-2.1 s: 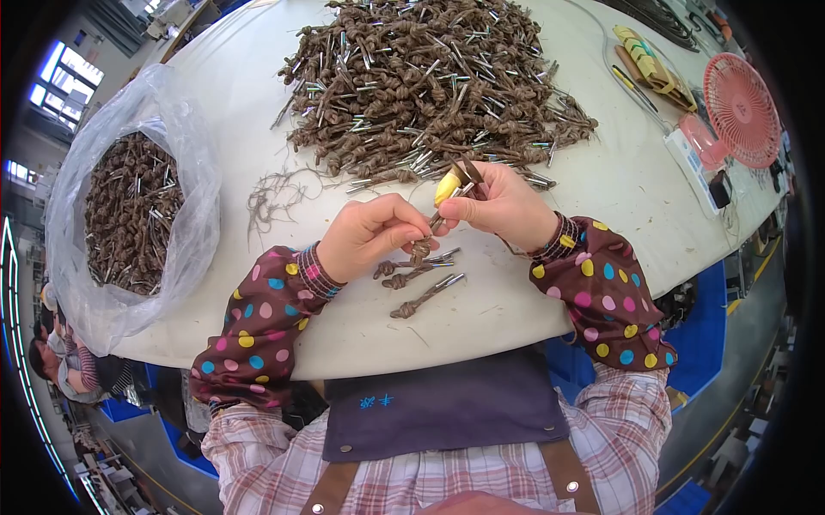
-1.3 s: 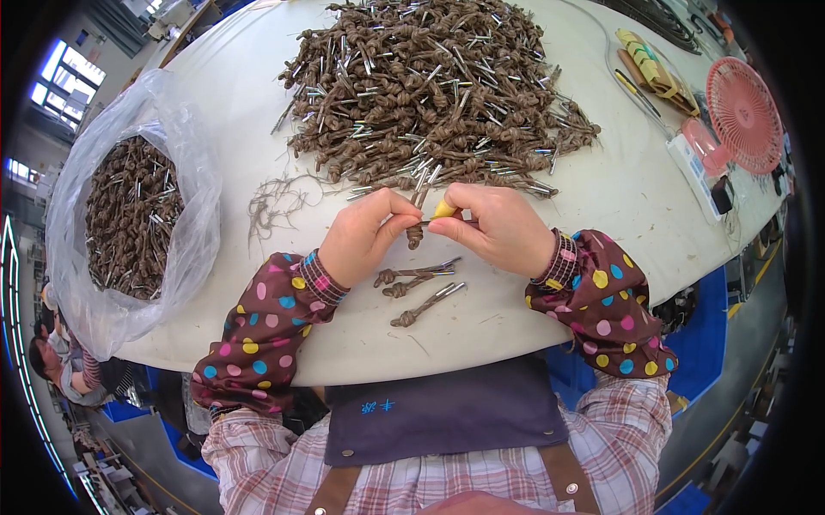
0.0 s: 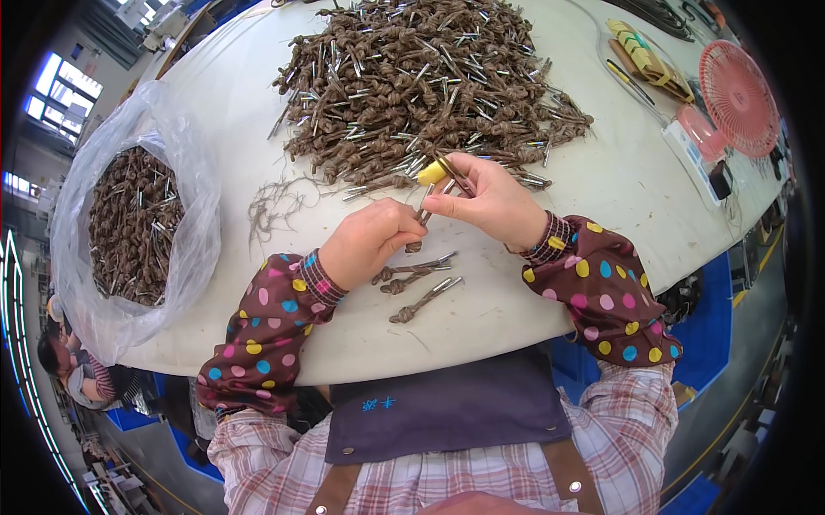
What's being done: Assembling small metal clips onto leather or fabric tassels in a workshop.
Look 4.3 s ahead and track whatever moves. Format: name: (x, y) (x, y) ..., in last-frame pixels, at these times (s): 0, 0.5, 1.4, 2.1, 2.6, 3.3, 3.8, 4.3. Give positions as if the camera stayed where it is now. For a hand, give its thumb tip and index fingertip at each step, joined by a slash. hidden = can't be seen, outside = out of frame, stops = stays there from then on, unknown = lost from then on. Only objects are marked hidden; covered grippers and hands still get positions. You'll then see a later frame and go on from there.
small metal thread snips: (455, 176) (456, 194) (456, 191) (459, 186) (462, 177) (462, 191) (439, 193) (440, 196)
brown knotted tassel with metal tips: (420, 225) (420, 233) (419, 255) stops
brown knotted tassel with metal tips: hidden hidden (390, 173) (419, 181) (421, 186) (420, 207) (419, 216) (419, 219)
left hand: (414, 234)/(415, 227) (356, 216)/(359, 184) (365, 170)/(373, 152) (399, 207)/(408, 164) (389, 190)/(398, 170) (390, 192)/(385, 183) (397, 197)/(391, 191) (396, 202)/(396, 197)
right hand: (431, 188)/(433, 180) (425, 221)/(425, 208) (436, 211)/(439, 168) (440, 195)/(450, 186) (442, 189)/(440, 193) (440, 190)/(456, 175) (420, 202)/(441, 188) (420, 209)/(440, 191)

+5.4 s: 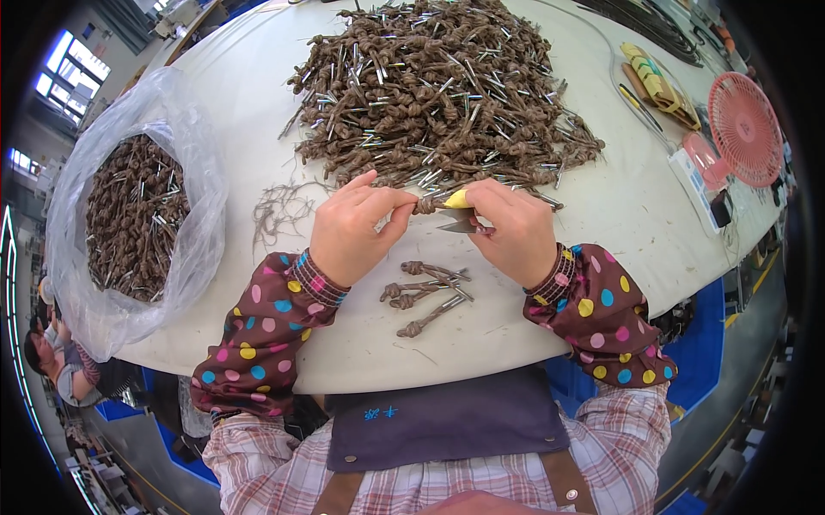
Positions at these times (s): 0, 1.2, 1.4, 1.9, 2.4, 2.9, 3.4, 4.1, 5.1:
small metal thread snips: (464, 221) (473, 194) (474, 189) (429, 207) (432, 200) (448, 202) (469, 210) (461, 227) (465, 209)
brown knotted tassel with metal tips: (436, 203) (423, 210) (422, 193) (410, 204) (406, 206) (415, 233) (421, 213) (423, 221) (422, 223)
left hand: (404, 205)/(410, 199) (407, 212)/(406, 207) (394, 189)/(395, 190) (391, 210)/(393, 201) (389, 206)/(392, 199) (407, 216)/(408, 226) (412, 201)/(415, 202) (416, 217)/(416, 216) (415, 216)/(415, 218)
right hand: (473, 217)/(463, 202) (440, 221)/(456, 208) (448, 201)/(471, 176) (442, 220)/(447, 201) (429, 221)/(442, 202) (435, 224)/(440, 207) (448, 223)/(466, 199) (441, 235)/(458, 227) (443, 231)/(456, 227)

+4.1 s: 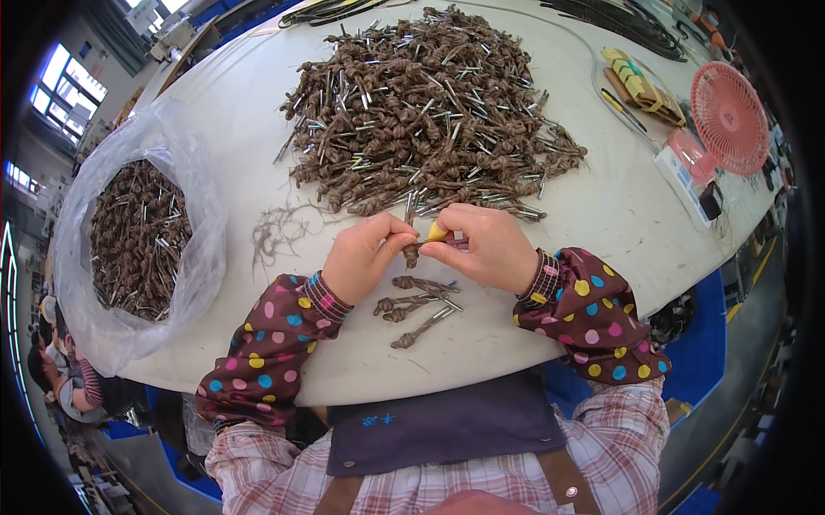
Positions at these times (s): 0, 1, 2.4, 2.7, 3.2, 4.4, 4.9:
small metal thread snips: (447, 241) (450, 224) (451, 214) (444, 214) (441, 216) (427, 204) (426, 214)
left hand: (404, 234)/(405, 233) (403, 233)/(404, 235) (413, 261)/(422, 210) (417, 259)/(409, 199) (411, 242)/(409, 235) (362, 209)/(370, 207) (403, 259)/(408, 244)
right hand: (428, 250)/(445, 241) (429, 246)/(443, 241) (425, 216)/(434, 195) (422, 221)/(426, 199) (421, 223)/(425, 197) (411, 217)/(418, 196) (413, 229)/(421, 206)

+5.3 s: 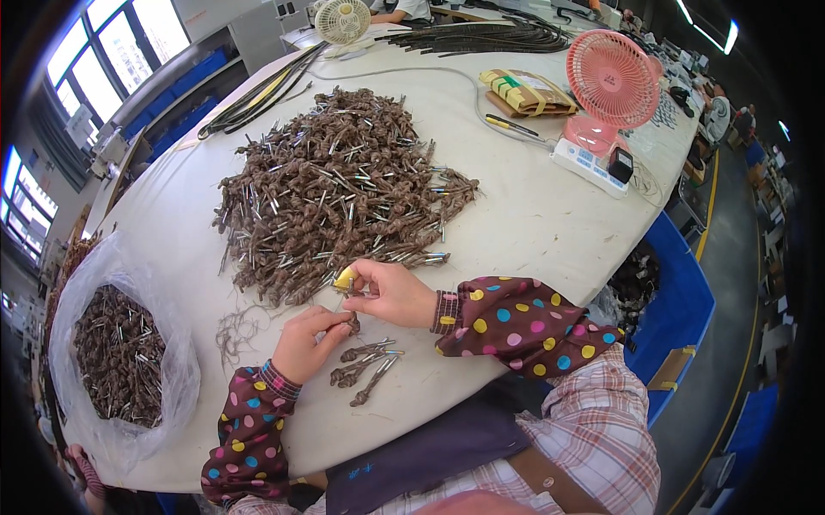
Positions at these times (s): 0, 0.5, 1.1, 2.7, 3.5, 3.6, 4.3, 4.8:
brown knotted tassel with metal tips: (351, 313) (353, 310) (351, 307) (358, 297) (354, 301) (354, 301) (360, 297) (352, 306)
left hand: (347, 331)/(348, 319) (338, 320)/(340, 309) (349, 329)/(355, 321) (353, 316)/(355, 303) (353, 329)/(352, 301) (351, 327)/(350, 302) (313, 300)/(309, 283) (355, 320)/(348, 299)
right hand: (346, 306)/(346, 284) (347, 303)/(346, 282) (347, 305)/(347, 278) (349, 294)/(346, 265) (355, 299)/(346, 268) (356, 300)/(347, 269) (354, 295)/(352, 266) (351, 309)/(345, 276)

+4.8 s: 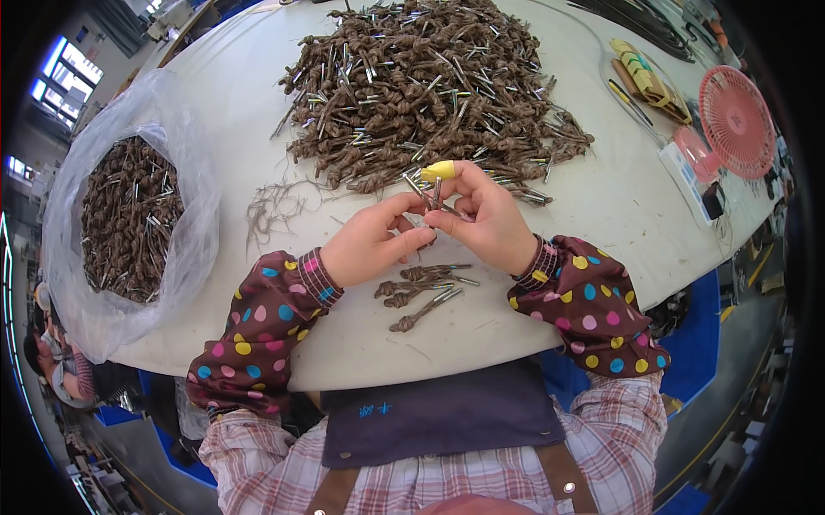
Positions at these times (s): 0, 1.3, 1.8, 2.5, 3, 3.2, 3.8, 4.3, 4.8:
small metal thread snips: (454, 210) (456, 207) (429, 210) (443, 219) (462, 195) (456, 188) (484, 172) (479, 169) (440, 260)
brown knotted tassel with metal tips: (428, 215) (415, 214) (397, 201) (409, 213) (419, 224) (435, 213) (452, 204) (437, 204) (409, 268)
left hand: (428, 232)/(422, 205) (406, 211)/(406, 213) (394, 199)/(390, 195) (406, 214)/(402, 208) (413, 221)/(411, 218) (394, 224)/(391, 216) (370, 247)/(392, 221) (397, 223)/(403, 197) (377, 201)/(376, 184)
right hand: (429, 219)/(431, 178) (424, 209)/(433, 165) (418, 224)/(436, 183) (426, 225)/(447, 217) (437, 196)/(438, 181) (436, 201)/(440, 181) (449, 179)/(466, 172) (446, 172)/(457, 175) (421, 274)/(423, 244)

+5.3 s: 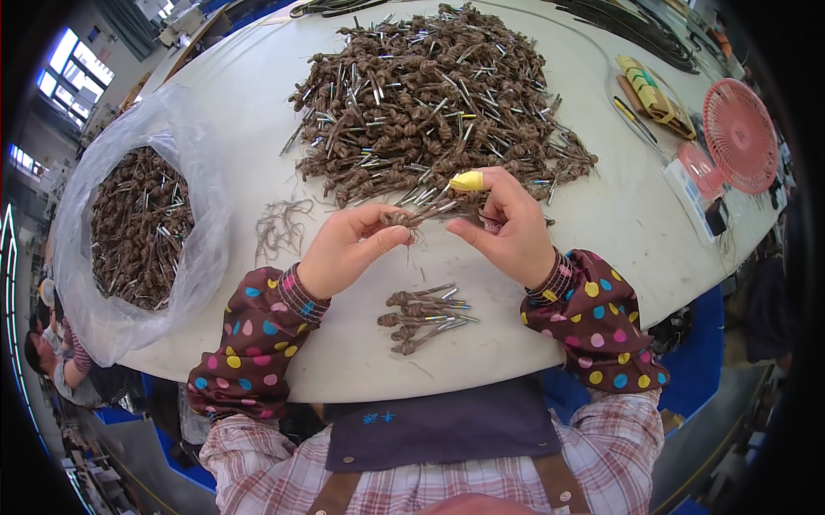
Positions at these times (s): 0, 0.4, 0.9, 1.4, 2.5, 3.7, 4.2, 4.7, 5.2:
small metal thread snips: (485, 220) (464, 219) (461, 225) (468, 219) (482, 209) (468, 229) (475, 212) (452, 224) (434, 227)
brown knotted tassel with metal tips: (412, 218) (427, 221) (419, 233) (428, 228) (435, 217) (435, 238) (437, 218) (430, 229) (427, 242)
left hand: (405, 234)/(409, 224) (407, 235)/(416, 224) (396, 219)/(402, 212) (389, 220)/(396, 198) (387, 227)/(385, 207) (388, 224)/(390, 220) (400, 229)/(409, 213) (401, 224)/(400, 218) (403, 229)/(403, 223)
right hand: (452, 223)/(461, 182) (443, 233)/(453, 219) (437, 236)/(443, 230) (443, 228)/(449, 225) (452, 212)/(458, 202) (442, 246)/(440, 229) (445, 224)/(441, 221) (440, 229)/(439, 226) (435, 238)/(457, 223)

